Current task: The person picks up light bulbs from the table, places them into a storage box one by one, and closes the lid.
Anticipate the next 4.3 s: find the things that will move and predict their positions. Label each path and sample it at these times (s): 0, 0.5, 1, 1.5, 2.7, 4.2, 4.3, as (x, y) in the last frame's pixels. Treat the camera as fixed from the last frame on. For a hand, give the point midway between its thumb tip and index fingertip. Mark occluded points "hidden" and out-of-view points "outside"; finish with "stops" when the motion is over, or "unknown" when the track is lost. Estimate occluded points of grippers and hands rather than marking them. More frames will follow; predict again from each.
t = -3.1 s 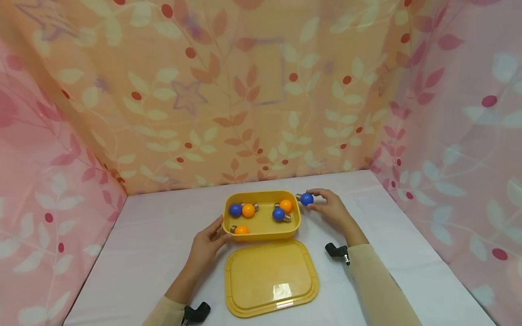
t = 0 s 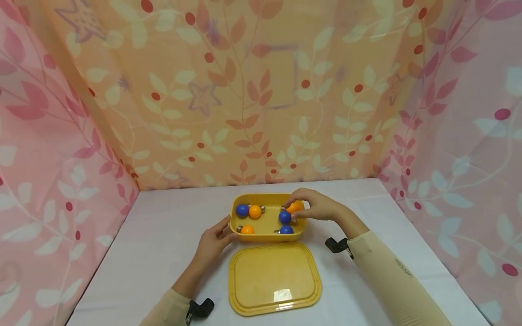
yellow plastic box lid: (275, 278) (275, 278) (275, 278) (275, 278) (274, 273) (274, 264) (274, 263)
left hand: (232, 225) (232, 225) (230, 247) (229, 271) (231, 273) (227, 257) (227, 256)
right hand: (287, 214) (306, 220) (317, 235) (314, 255) (311, 263) (311, 251) (311, 250)

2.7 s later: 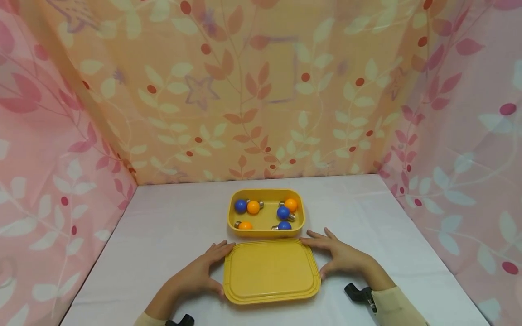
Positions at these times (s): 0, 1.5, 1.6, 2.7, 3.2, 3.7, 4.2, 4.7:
yellow plastic box lid: (272, 270) (272, 260) (272, 260) (273, 228) (269, 205) (266, 199) (264, 195) (265, 202)
left hand: (229, 269) (224, 253) (224, 253) (227, 234) (224, 217) (221, 208) (221, 207) (223, 213)
right hand: (309, 260) (310, 248) (310, 247) (313, 232) (311, 219) (311, 208) (308, 202) (306, 205)

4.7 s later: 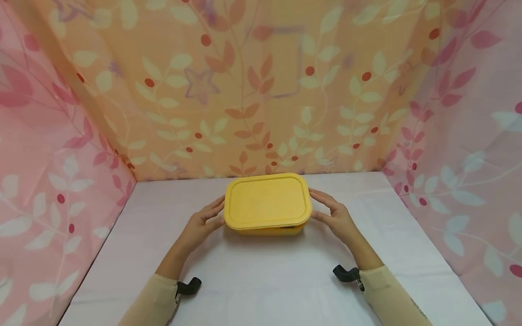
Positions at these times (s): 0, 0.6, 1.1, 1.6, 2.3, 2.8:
left hand: (224, 212) (227, 213) (229, 214) (230, 216) stops
right hand: (310, 204) (307, 209) stops

